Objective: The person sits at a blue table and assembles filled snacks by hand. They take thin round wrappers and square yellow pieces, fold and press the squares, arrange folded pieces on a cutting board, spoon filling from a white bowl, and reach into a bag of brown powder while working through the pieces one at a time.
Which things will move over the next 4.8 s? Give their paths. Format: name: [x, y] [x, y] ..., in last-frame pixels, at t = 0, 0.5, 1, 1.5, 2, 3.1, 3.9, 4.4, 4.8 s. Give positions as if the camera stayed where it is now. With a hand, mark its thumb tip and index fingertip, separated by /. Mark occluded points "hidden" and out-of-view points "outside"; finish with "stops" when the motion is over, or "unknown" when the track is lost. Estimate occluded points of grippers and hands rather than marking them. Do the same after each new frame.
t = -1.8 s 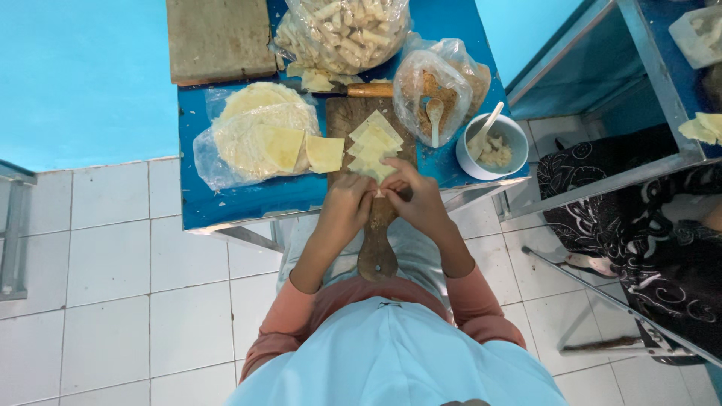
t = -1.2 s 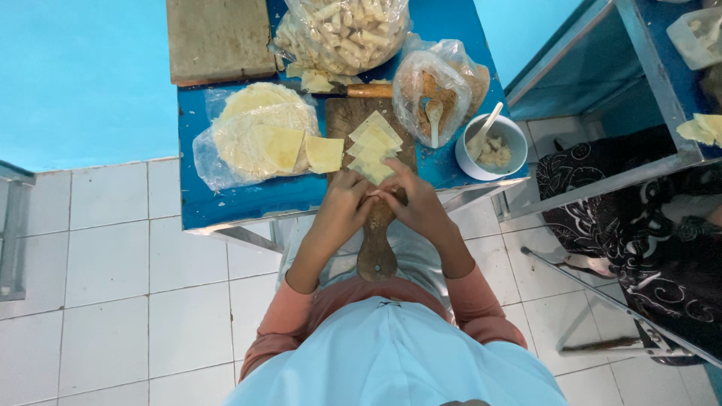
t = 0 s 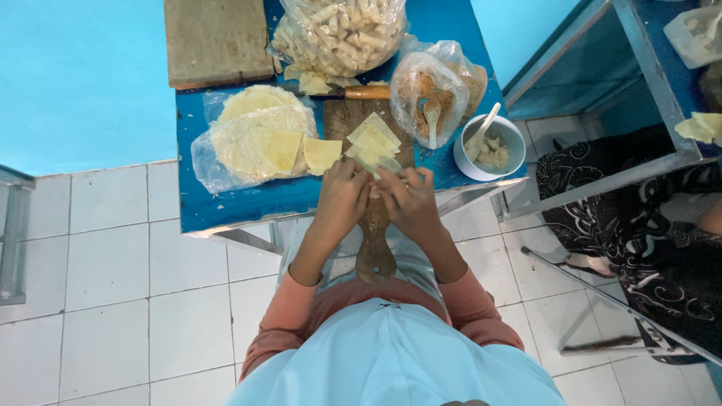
white plastic spoon: [432, 121] [432, 121] [432, 121] [432, 121] [432, 121] [447, 108] [415, 160] [387, 182] [440, 128]
yellow pastry wrapper piece: hidden [374, 188] [374, 188] [374, 188] [374, 188] [374, 188] [374, 188] [382, 183] [388, 182]
left hand: [368, 185]/[369, 180] [358, 176]/[357, 166] [356, 181]/[355, 169] [376, 189]/[362, 161] [349, 186]/[335, 165] [359, 191]/[351, 175] [359, 186]/[355, 174] [359, 173]/[353, 163] [367, 173]/[364, 166]
right hand: [380, 188]/[377, 165] [380, 187]/[377, 161] [380, 175]/[377, 150] [389, 185]/[400, 141] outside [451, 106]/[452, 80] [447, 156]/[457, 132] [419, 216]/[408, 207] [451, 154]/[452, 133]

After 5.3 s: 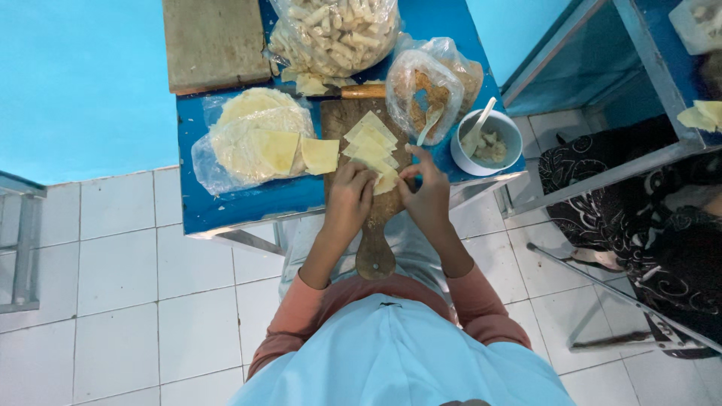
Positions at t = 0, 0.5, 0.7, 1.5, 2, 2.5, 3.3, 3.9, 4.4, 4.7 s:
yellow pastry wrapper piece: [382, 177] [375, 175] [378, 178] [373, 170] [372, 167] [372, 165] [364, 152] [380, 160] hidden hidden
left hand: [371, 183]/[373, 176] [372, 186]/[373, 171] [374, 185]/[375, 177] [370, 178]/[369, 169] [370, 182]/[370, 174] [363, 171]/[366, 166] [353, 152]/[349, 142] [363, 160]/[345, 139] [351, 160]/[336, 143] [358, 160]/[342, 145]
right hand: [396, 179]/[408, 146] [383, 186]/[386, 156] [390, 195]/[388, 160] [384, 177]/[380, 151] [382, 178]/[373, 147] [382, 172]/[372, 146] [371, 156]/[363, 131] [384, 161]/[379, 116] [418, 37]/outside [416, 122]/[428, 92]

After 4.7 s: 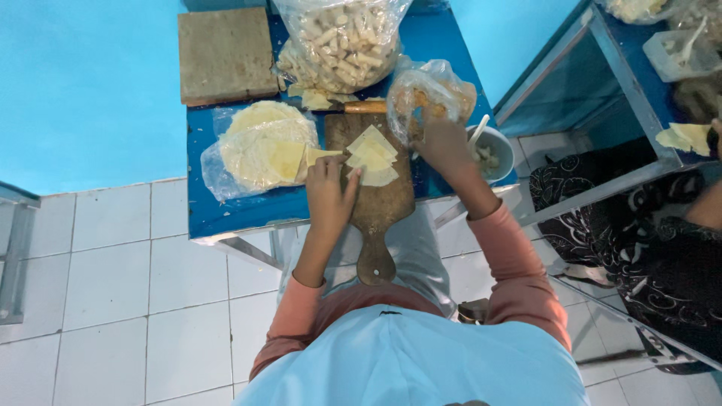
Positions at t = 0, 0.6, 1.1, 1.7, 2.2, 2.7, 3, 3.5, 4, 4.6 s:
white plastic spoon: [427, 130] [425, 119] [433, 127] [378, 172] [434, 130] [427, 132] stops
yellow pastry wrapper piece: [378, 174] [378, 174] [378, 174] [385, 166] [388, 167] [379, 167] [372, 162] [371, 166] [374, 161] [372, 156]
left hand: [359, 172]/[343, 157] [364, 178]/[355, 171] [358, 175]/[347, 157] [358, 168]/[350, 154] [364, 172]/[363, 166] [370, 176]/[370, 172] [369, 178]/[371, 163] [369, 187]/[371, 174] [366, 173]/[369, 167] [364, 178]/[366, 169]
right hand: [413, 139]/[425, 111] [444, 118]/[442, 93] [457, 123]/[466, 102] [405, 195]/[398, 184] [428, 156]/[433, 131] [390, 175]/[398, 143] [378, 178]/[382, 147] [382, 180]/[378, 151] [380, 173]/[378, 150] [375, 175]/[369, 148]

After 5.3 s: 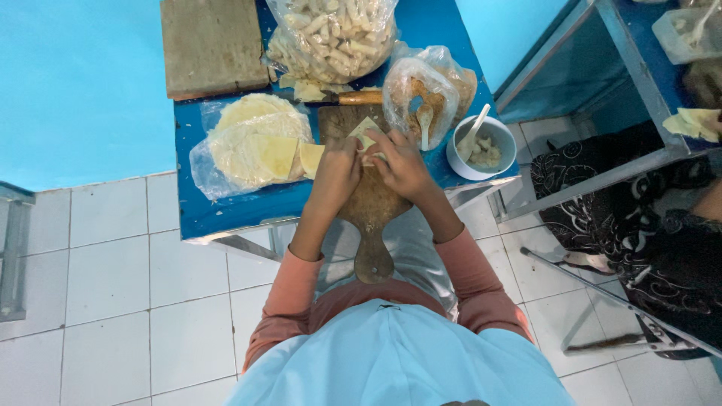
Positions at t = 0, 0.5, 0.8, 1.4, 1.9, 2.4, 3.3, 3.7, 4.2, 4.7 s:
white plastic spoon: [424, 123] [424, 123] [424, 123] [424, 123] [424, 123] [425, 103] [437, 109] [390, 147] [397, 140] [432, 123]
yellow pastry wrapper piece: [368, 151] [365, 143] [369, 136] [390, 143] hidden hidden hidden hidden hidden hidden
left hand: [359, 157]/[359, 152] [352, 149]/[354, 134] [353, 149]/[349, 130] [357, 155]/[341, 138] [351, 156]/[338, 141] [356, 159]/[345, 147] [358, 162]/[349, 153] [358, 153]/[349, 140] [357, 148]/[352, 140] [363, 150]/[362, 142]
right hand: [372, 160]/[367, 131] [372, 156]/[366, 130] [374, 143]/[378, 111] [395, 155]/[381, 120] [424, 58]/[433, 15] [442, 106]/[442, 82] [465, 102]/[472, 82] [412, 148]/[418, 132] [423, 160]/[416, 143] [389, 156]/[396, 130]

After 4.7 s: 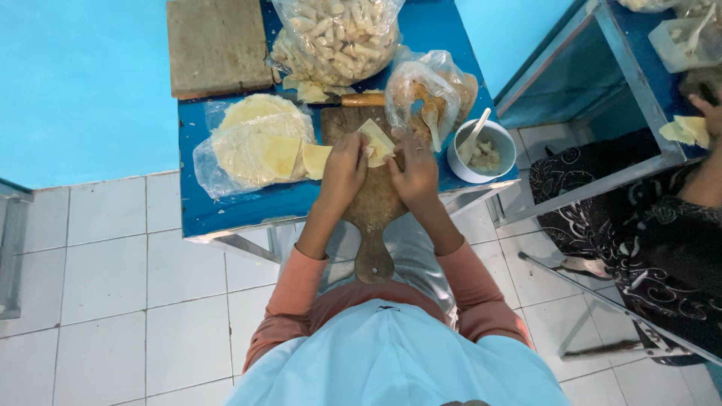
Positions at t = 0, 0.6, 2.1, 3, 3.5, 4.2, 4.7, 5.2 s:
yellow pastry wrapper piece: [378, 151] [371, 144] [372, 144] [369, 139] [370, 135] [373, 134] [383, 144] [396, 40]
left hand: [364, 152]/[363, 144] [366, 156]/[365, 141] [362, 153]/[363, 149] [360, 142]/[360, 140] [360, 141]/[362, 137] [367, 139]/[362, 117] [369, 147]/[361, 125] [365, 147]/[357, 141]
right hand: [390, 158]/[397, 132] [376, 154]/[381, 125] [375, 157]/[371, 130] [370, 149]/[366, 120] [373, 148]/[375, 116] [385, 128]/[402, 91] [395, 144]/[394, 110] [418, 55]/outside

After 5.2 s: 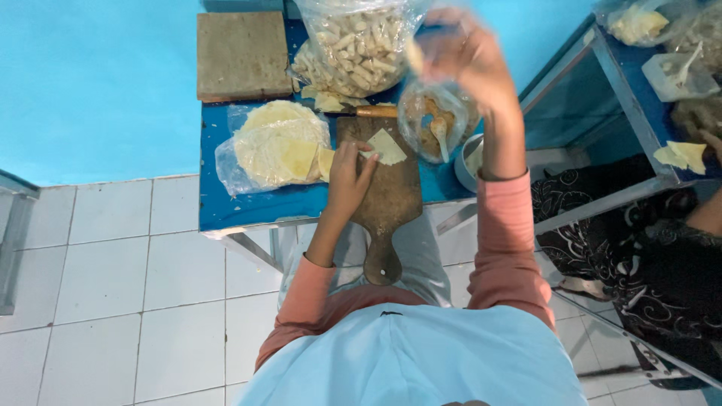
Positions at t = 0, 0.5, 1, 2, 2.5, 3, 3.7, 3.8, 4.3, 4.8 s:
white plastic spoon: [440, 135] [439, 125] [433, 129] [420, 138] [390, 149] [433, 134] stops
left hand: [375, 156]/[368, 150] [373, 150]/[355, 136] [369, 154]/[360, 141] [364, 146]/[362, 137] [361, 142]/[361, 134] [371, 142]/[375, 137] [379, 153]/[375, 147] [378, 152]/[375, 148] [374, 151]/[376, 144] [374, 158]/[376, 151]
right hand: [430, 72]/[438, 20] [446, 129]/[451, 114] [461, 123]/[458, 96] [447, 141]/[455, 118] [420, 170]/[413, 156] [438, 148]/[443, 125] [394, 154]/[407, 125] [393, 152]/[409, 122] [383, 157]/[386, 124] [387, 156]/[390, 122]

